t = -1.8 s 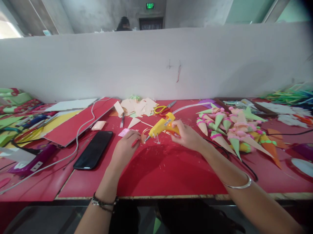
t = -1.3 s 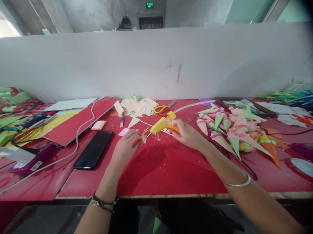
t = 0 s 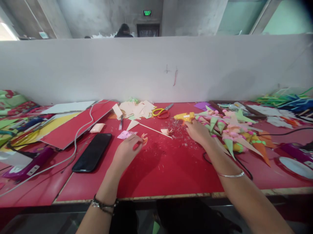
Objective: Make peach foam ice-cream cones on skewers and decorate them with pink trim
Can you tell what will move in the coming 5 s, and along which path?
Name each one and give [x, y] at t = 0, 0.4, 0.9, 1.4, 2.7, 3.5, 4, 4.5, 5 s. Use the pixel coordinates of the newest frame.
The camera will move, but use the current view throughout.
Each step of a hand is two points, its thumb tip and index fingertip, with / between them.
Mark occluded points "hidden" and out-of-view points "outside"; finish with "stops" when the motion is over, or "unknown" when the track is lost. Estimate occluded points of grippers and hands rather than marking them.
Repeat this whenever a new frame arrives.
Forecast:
peach foam swirl piece: [144, 138] [145, 140] [144, 140] [146, 145] [146, 147] [147, 147] [149, 149] stops
peach foam swirl piece: [166, 131] [166, 131] [166, 131] [166, 131] [165, 137] [155, 144] [154, 146] [156, 149] [157, 151]
left hand: [141, 144]/[143, 144] [142, 144]/[143, 145] [142, 144]/[144, 145] [143, 146]/[146, 146] [145, 148]/[145, 149] [148, 149]/[146, 152] [147, 151]/[148, 152] stops
right hand: [188, 128]/[186, 125] [189, 126]/[186, 121] [183, 126]/[189, 123] [171, 127]/[170, 127] [167, 134]/[166, 136] [156, 146]/[162, 150] [155, 148]/[162, 153] [159, 151]/[163, 154] [155, 147]/[158, 152]

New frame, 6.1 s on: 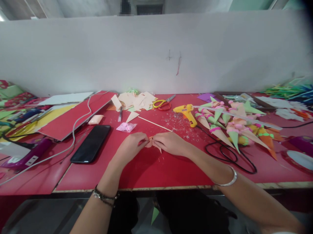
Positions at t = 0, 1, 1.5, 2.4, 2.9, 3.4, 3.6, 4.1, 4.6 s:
yellow hot glue gun: [185, 111] [185, 111] [185, 111] [185, 111] [185, 111] [185, 110] [186, 105] [173, 109] [167, 116]
peach foam swirl piece: [149, 143] [149, 143] [149, 142] [154, 135] stops
peach foam swirl piece: [156, 144] [157, 145] [156, 145] [161, 135] stops
peach foam cone: [132, 116] [132, 116] [132, 116] [132, 116] [132, 116] [134, 114] [135, 116] [140, 122] [144, 127]
left hand: [148, 142]/[148, 146] [149, 141]/[148, 144] [148, 139]/[147, 144] [133, 134]/[134, 134] [134, 120]/[130, 117] [136, 116]/[133, 116] [139, 118]/[136, 114] [146, 125]/[141, 123] [143, 124]/[140, 124]
right hand: [154, 143]/[155, 146] [155, 143]/[157, 147] [155, 142]/[159, 147] [162, 131]/[164, 135] [182, 123]/[188, 124] [186, 118]/[190, 116] [190, 113]/[191, 111] [170, 123]/[176, 115] [172, 128]/[170, 120]

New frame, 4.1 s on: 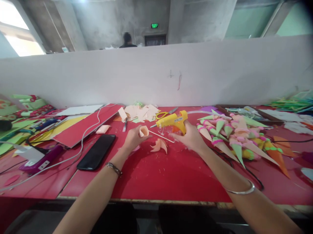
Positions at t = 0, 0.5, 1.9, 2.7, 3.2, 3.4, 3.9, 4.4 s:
yellow hot glue gun: [173, 121] [168, 127] [171, 122] [169, 125] [171, 125] [171, 125] [168, 126] [178, 120]
peach foam cone: [143, 132] [147, 137] [148, 134] [147, 132] [148, 133] [149, 135] [148, 136] [145, 133]
right hand: [170, 133]/[177, 126] [173, 139]/[172, 131] [174, 132]/[177, 124] [176, 135]/[175, 131] [174, 135]/[176, 127] [177, 133]/[177, 125] [175, 135]/[174, 129] [181, 129]/[183, 123]

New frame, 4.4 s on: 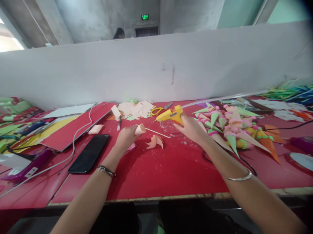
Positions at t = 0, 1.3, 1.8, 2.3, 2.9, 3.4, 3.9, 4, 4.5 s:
yellow hot glue gun: [172, 114] [180, 118] stops
peach foam swirl piece: [152, 142] [152, 142] [152, 142] [152, 138] [152, 139] [149, 138] [153, 140] [153, 140] [158, 131]
peach foam cone: [139, 130] [140, 136] [132, 138] stops
left hand: [142, 132]/[137, 133] [139, 127]/[139, 128] [141, 128]/[141, 129] [155, 142]/[154, 128] [157, 143]/[156, 142] [157, 140]/[153, 137] [154, 146]/[155, 128] [156, 147]/[156, 126] [155, 133]/[157, 129]
right hand: [176, 124]/[178, 117] [156, 135]/[154, 134] [155, 136]/[153, 136] [156, 134]/[157, 136] [156, 136]/[154, 131] [148, 149]/[148, 132] [148, 147]/[148, 140] [149, 145]/[150, 140] [156, 134]/[157, 129]

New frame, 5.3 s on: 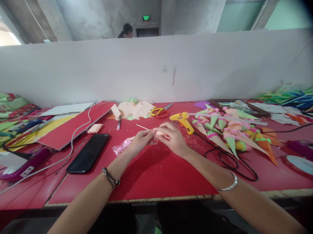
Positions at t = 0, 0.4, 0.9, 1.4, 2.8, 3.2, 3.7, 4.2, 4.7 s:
peach foam cone: hidden hidden hidden [140, 138] [151, 133] stops
left hand: [157, 132]/[161, 133] [154, 133]/[158, 135] [154, 133]/[157, 135] [144, 138]/[144, 129] [153, 139]/[151, 138] stops

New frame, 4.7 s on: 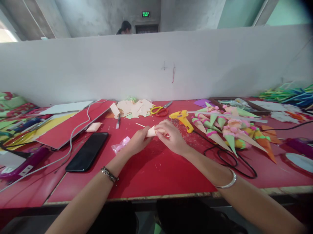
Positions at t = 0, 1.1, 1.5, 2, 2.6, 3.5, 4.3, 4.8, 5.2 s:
peach foam swirl piece: [158, 131] [156, 134] [153, 138] [151, 142] [154, 140] [155, 139] [155, 140] [153, 125] [156, 134]
peach foam cone: [151, 132] [151, 136] [148, 139] hidden hidden hidden hidden [161, 138] [165, 143]
small plastic bag of pink trim: [121, 145] [121, 145] [121, 145] [121, 145] [121, 145] [121, 145] [121, 145] [125, 142] [128, 140]
left hand: [153, 136]/[152, 136] [155, 141]/[157, 140] [157, 142]/[154, 144] [158, 146]/[154, 144] [159, 146]/[161, 142] [159, 145]/[160, 144] [161, 146]/[160, 145] [150, 145]/[148, 142] [131, 145]/[130, 144]
right hand: [158, 132]/[155, 130] [153, 142]/[151, 122] [151, 145]/[145, 127] [149, 150]/[145, 135] [150, 148]/[149, 139] [148, 146]/[148, 136] [148, 147]/[149, 137] [157, 134]/[159, 140] [158, 133]/[165, 141]

